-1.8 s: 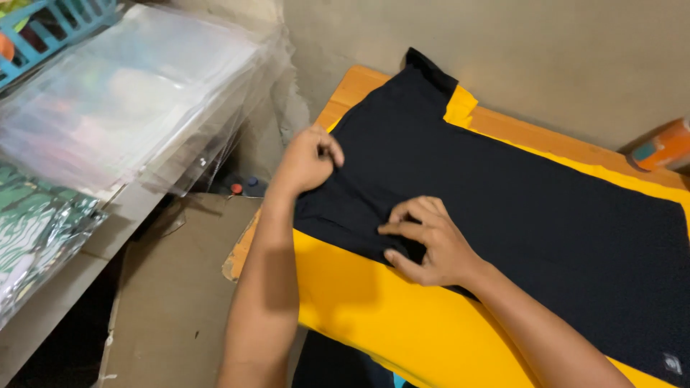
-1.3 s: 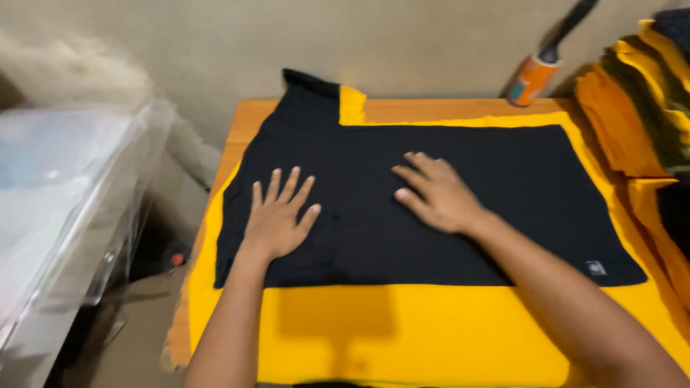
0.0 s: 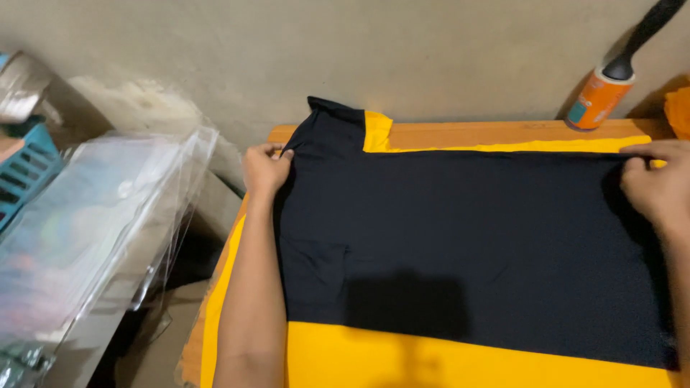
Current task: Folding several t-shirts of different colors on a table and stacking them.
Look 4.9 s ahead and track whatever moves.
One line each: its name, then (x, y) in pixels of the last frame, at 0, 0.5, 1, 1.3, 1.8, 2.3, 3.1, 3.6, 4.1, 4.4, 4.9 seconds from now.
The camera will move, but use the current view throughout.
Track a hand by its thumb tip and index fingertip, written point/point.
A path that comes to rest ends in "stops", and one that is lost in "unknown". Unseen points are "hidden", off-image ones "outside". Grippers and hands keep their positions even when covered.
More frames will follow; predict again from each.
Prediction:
black t-shirt: (469, 242) (437, 261) (444, 270) (443, 270) (432, 263) (441, 269) (441, 265) (436, 260) (436, 263) (428, 261) (369, 255)
left hand: (289, 151)/(287, 147) (252, 189)/(248, 177) (269, 239)/(268, 234) (280, 213)/(275, 207) (259, 220)/(259, 191) (273, 208)/(264, 196) (263, 186)/(265, 184) (414, 271)/(422, 239) (411, 272)/(421, 245) (394, 242)/(402, 218) (422, 246)/(417, 228)

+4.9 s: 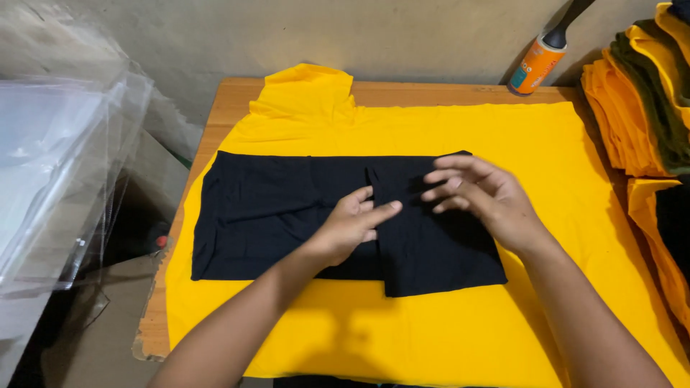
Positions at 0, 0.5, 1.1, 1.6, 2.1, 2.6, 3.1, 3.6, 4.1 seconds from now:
black t-shirt: (345, 218) (342, 218) (343, 218) (349, 221) (259, 222) (266, 225) (268, 226) (248, 230) (323, 261)
left hand: (399, 205)/(388, 190) (373, 208)/(361, 162) (414, 241)/(400, 181) (285, 152)/(292, 134) (222, 181)/(232, 182) (252, 211)/(239, 183) (306, 280)/(279, 238) (175, 292)/(225, 273) (236, 214)/(258, 208)
right hand: (451, 184)/(436, 162) (408, 233)/(411, 181) (436, 206)/(461, 156) (438, 179)/(425, 177) (246, 211)/(256, 194) (266, 229)/(278, 168) (304, 183)/(338, 160) (268, 211)/(265, 196) (412, 290)/(401, 292)

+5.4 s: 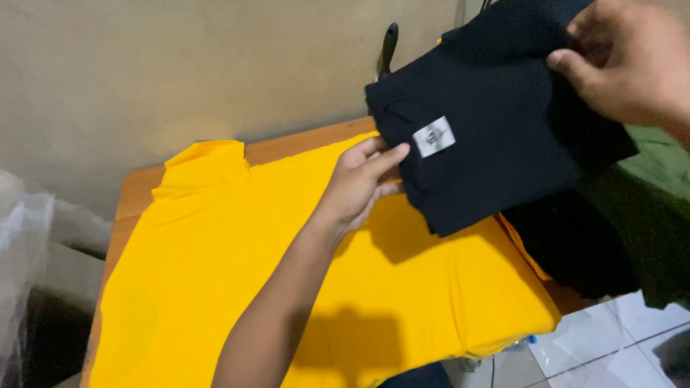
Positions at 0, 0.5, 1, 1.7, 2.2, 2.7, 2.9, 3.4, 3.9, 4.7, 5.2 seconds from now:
black t-shirt: (498, 116) (576, 48) (493, 70) (493, 70) (493, 70) (493, 70) (493, 70) (493, 70) (493, 70) (493, 70) hidden
yellow t-shirt: (307, 269) (307, 269) (330, 259) (320, 246) (315, 234) (310, 238) (319, 244) (315, 250) (334, 250) (305, 239) (292, 207)
left hand: (406, 149)/(407, 140) (459, 82)/(437, 67) (167, 234)/(149, 224) (136, 204)/(131, 206) (155, 181)/(137, 171) (149, 322)/(141, 299) (147, 378)/(130, 350) outside outside (105, 386)/(124, 365) (117, 280)/(107, 278)
right hand: (552, 61)/(570, 38) outside (482, 42)/(481, 29) (424, 114)/(426, 116) (420, 107)/(424, 104) (378, 250)/(372, 214) (433, 299)/(433, 263) (532, 288)/(557, 282) (554, 272)/(570, 272) (491, 239)/(492, 231) (437, 191)/(464, 164)

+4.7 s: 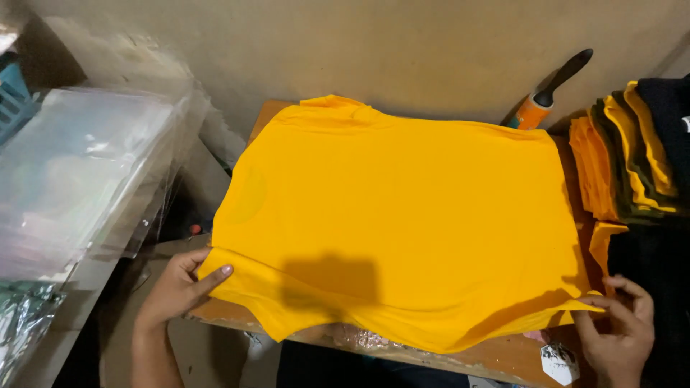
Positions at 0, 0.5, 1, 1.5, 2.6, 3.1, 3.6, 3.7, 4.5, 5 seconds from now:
yellow t-shirt: (404, 221) (404, 186) (403, 193) (400, 195) (400, 197) (408, 197) (408, 198) (412, 197) (414, 196) (406, 209)
left hand: (230, 267)/(241, 257) (257, 192)/(242, 184) (231, 214)/(221, 223) (233, 226)/(217, 222) (233, 202)/(265, 207) (253, 210)/(245, 205) (256, 192)/(249, 184) (256, 193)/(250, 185) (298, 205)/(287, 186) (291, 221)/(282, 196)
right hand: (583, 300)/(589, 293) (549, 231)/(589, 217) (573, 251)/(587, 237) (577, 251)/(584, 243) (315, 234)/(310, 233) (365, 225)/(361, 226) (360, 223)/(359, 220) (358, 220)/(360, 222) (408, 222)/(411, 195) (515, 235)/(529, 208)

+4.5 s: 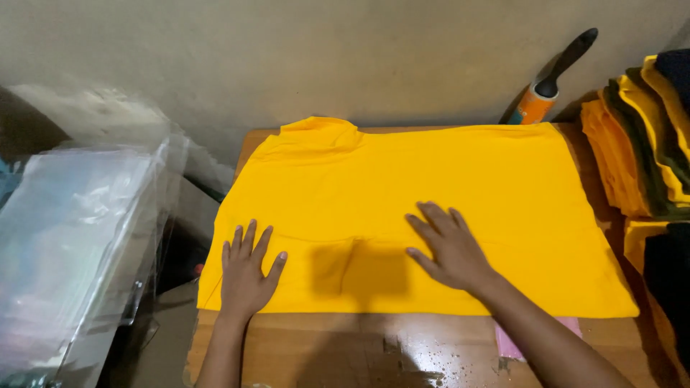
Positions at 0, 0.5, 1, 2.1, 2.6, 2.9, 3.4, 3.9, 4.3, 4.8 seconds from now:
yellow t-shirt: (410, 221) (403, 237) (390, 248) (401, 242) (405, 275) (413, 283) (413, 281) (409, 283) (402, 284) (401, 279)
left hand: (285, 250)/(272, 228) (281, 268)/(269, 239) (287, 217)/(279, 196) (237, 176)/(240, 170) (223, 254)/(227, 240) (223, 268)/(224, 256) (243, 237)/(234, 234) (245, 212)/(244, 212) (238, 245)/(228, 238) (261, 238)/(249, 220)
right hand: (408, 250)/(407, 218) (528, 251)/(541, 216) (499, 199)/(508, 170) unknown

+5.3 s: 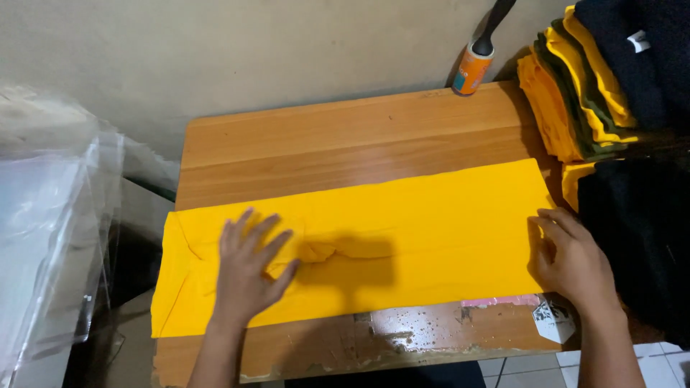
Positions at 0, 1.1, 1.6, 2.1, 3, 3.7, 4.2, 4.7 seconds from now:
yellow t-shirt: (361, 250) (368, 245) (364, 247) (364, 248) (308, 255) (309, 253) (305, 256) (383, 242)
left hand: (294, 258)/(287, 233) (379, 237)/(387, 214) (418, 235)/(409, 196) (389, 299)/(385, 256) (382, 218)/(372, 202) (386, 221)/(368, 194) (400, 245)/(397, 212) (349, 263)/(345, 241)
right hand: (534, 237)/(535, 215) (486, 208)/(492, 186) (517, 203)/(548, 193) (538, 207)/(553, 207) (408, 219)/(409, 203) (381, 225)/(382, 192) (426, 225)/(442, 220) (506, 190)/(512, 199)

